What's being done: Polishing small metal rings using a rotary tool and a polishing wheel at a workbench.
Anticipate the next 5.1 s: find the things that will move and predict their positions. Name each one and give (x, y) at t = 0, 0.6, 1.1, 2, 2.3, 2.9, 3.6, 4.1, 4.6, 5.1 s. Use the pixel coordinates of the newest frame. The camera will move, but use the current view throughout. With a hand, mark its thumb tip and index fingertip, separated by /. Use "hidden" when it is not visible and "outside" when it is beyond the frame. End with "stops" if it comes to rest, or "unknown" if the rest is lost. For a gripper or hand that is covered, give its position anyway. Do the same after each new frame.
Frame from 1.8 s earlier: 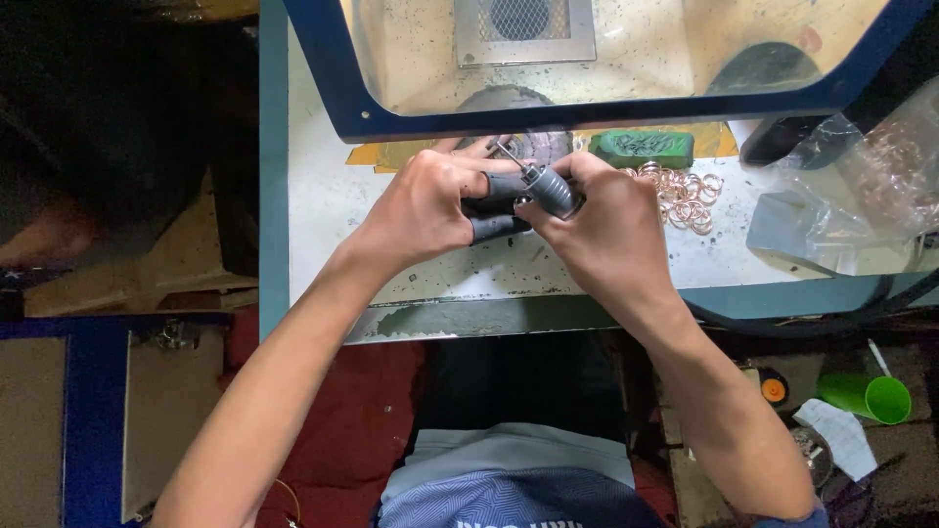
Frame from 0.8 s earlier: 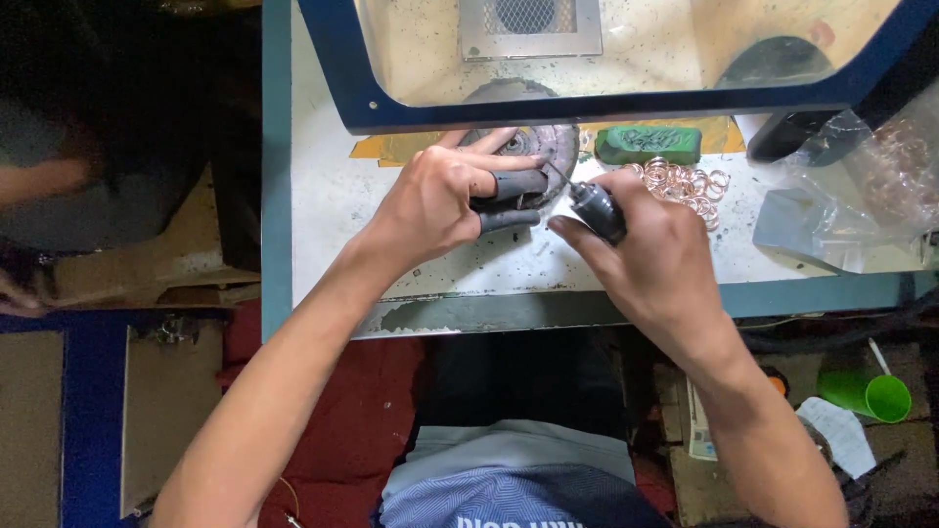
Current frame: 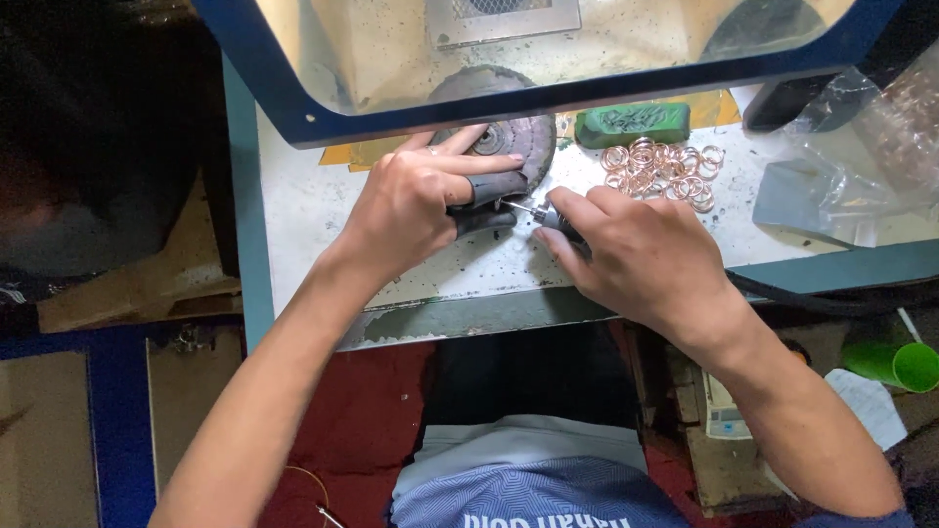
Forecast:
handheld rotary tool: (562, 223) (561, 226) (564, 225) (562, 223) (560, 224) (560, 225) (685, 248) (767, 216) (750, 215) (740, 202)
small rose-gold ring: (497, 205) (498, 205) (497, 205) (496, 205) (496, 206) (496, 204) (424, 208) (368, 211) stops
left hand: (448, 200)/(473, 216) (458, 202)/(483, 214) (451, 204)/(474, 220) (456, 204)/(477, 218) (450, 203)/(477, 220) (450, 207)/(474, 221) (460, 237)/(460, 204) (377, 259)/(344, 226) (350, 258)/(318, 300) (348, 265)/(318, 299)
right hand: (540, 238)/(561, 194) (544, 240)/(560, 200) (547, 240)/(556, 197) (544, 235)/(551, 190) (545, 241)/(549, 194) (546, 240)/(551, 191) (649, 259)/(657, 212) (730, 224)/(746, 187) (704, 220)/(722, 172) (702, 211)/(725, 162)

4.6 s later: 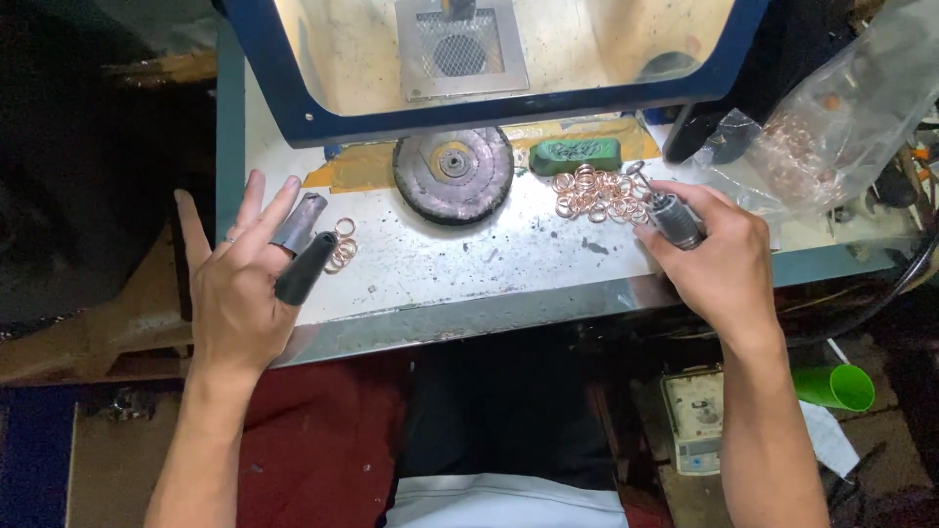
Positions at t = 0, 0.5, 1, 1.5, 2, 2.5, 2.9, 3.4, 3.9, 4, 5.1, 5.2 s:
handheld rotary tool: (676, 220) (668, 211) (673, 220) (552, 212) (501, 181) (488, 188) (487, 191) (601, 213) (640, 194) (639, 192) (533, 236) (529, 231)
left hand: (332, 252)/(295, 303) (331, 257)/(296, 301) (324, 253)/(277, 292) (439, 246)/(417, 174) (425, 230)/(447, 165) (423, 233)/(450, 196) (459, 231)/(464, 227) (454, 232)/(463, 229) (465, 234)/(461, 230) (468, 235)/(462, 231) (436, 230)/(454, 240) (437, 228)/(457, 237)
right hand: (642, 227)/(651, 187) (639, 221)/(652, 180) (645, 221)/(653, 187) (518, 232)/(535, 212) (478, 207)/(502, 176) (461, 209)/(469, 158) (463, 206)/(469, 150) (571, 224)/(592, 197) (624, 187)/(643, 178) (624, 182)/(640, 175) (525, 247)/(524, 217) (520, 243)/(522, 216)

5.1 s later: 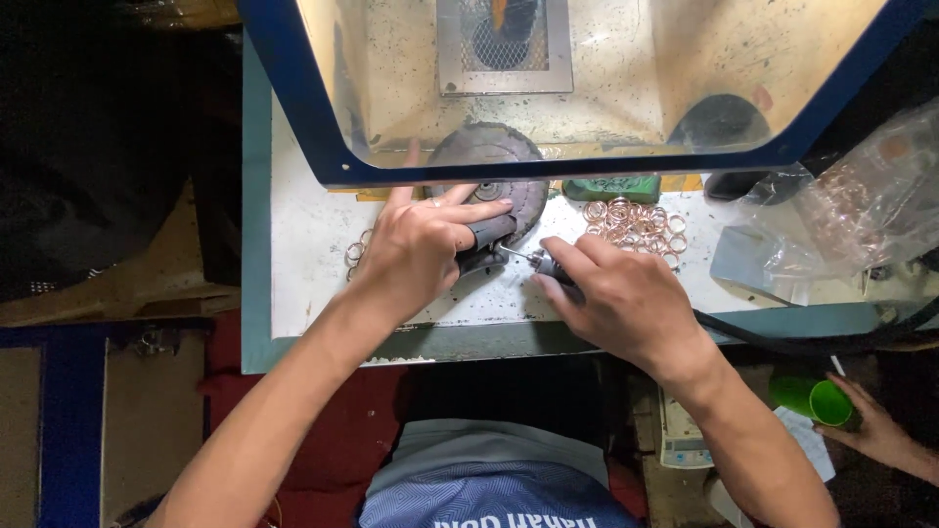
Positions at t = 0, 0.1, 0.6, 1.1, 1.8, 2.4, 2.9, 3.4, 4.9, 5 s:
left hand: (456, 246)/(474, 258) (457, 247)/(477, 260) (468, 246)/(481, 250) (469, 251)/(485, 247) (462, 245)/(485, 245) (467, 251)/(488, 246) (479, 256)/(484, 247) (474, 255)/(483, 243) (485, 259)/(483, 248) (486, 261)/(481, 252)

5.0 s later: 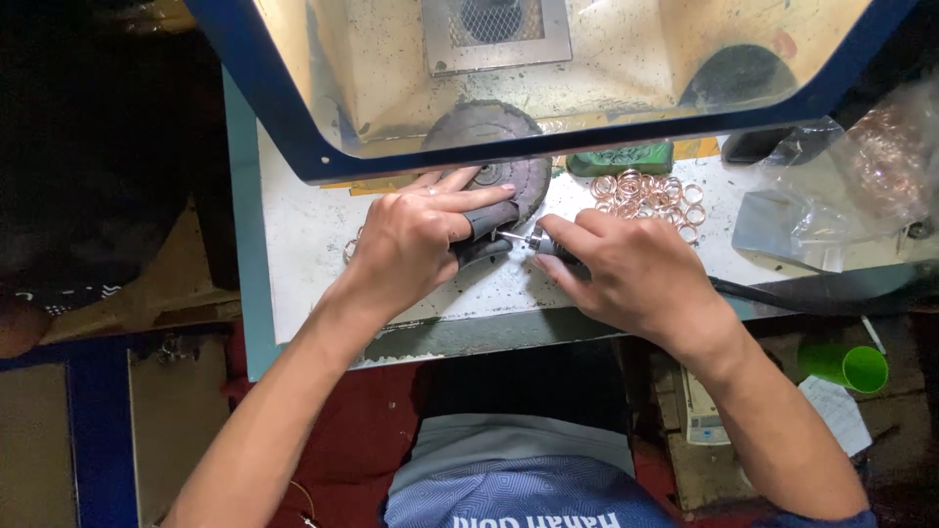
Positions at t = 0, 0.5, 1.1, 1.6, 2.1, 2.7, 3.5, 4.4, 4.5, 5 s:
handheld rotary tool: (553, 246) (555, 247) (555, 244) (550, 247) (552, 249) (552, 250) (623, 267) stops
left hand: (490, 248)/(484, 239) (486, 245)/(488, 234) (492, 248)/(488, 237) (493, 249)/(487, 236) (492, 250)/(486, 235) (490, 249)/(484, 237) (428, 236)/(434, 263) (426, 226)/(441, 269) (429, 223)/(459, 261) (434, 225)/(440, 276)
right hand: (546, 258)/(544, 226) (546, 260)/(542, 229) (546, 259)/(546, 224) (545, 262)/(544, 226) (547, 264)/(544, 225) (549, 263)/(545, 225) (603, 276)/(616, 234) stops

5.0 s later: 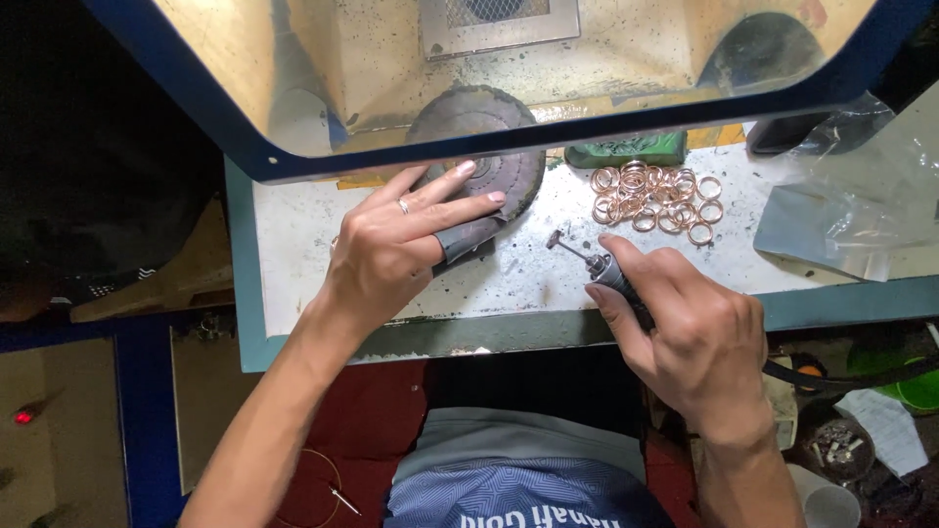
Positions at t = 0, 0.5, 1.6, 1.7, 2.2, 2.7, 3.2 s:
handheld rotary tool: (612, 274) (613, 278) (613, 291) (613, 290) (617, 298) (772, 253) (716, 249)
small rose-gold ring: (475, 249) hidden (364, 227) (364, 227) hidden hidden hidden
left hand: (412, 224)/(415, 278) (422, 219)/(442, 274) (392, 288)/(353, 211) (397, 276)/(363, 215) (368, 266)/(350, 239) (374, 317)/(346, 267) (421, 314)/(398, 256)
right hand: (595, 286)/(605, 235) (595, 288)/(607, 237) (594, 299)/(603, 246) (597, 301)/(603, 247) (606, 305)/(609, 248) (726, 268)/(758, 204) (690, 247)/(720, 186)

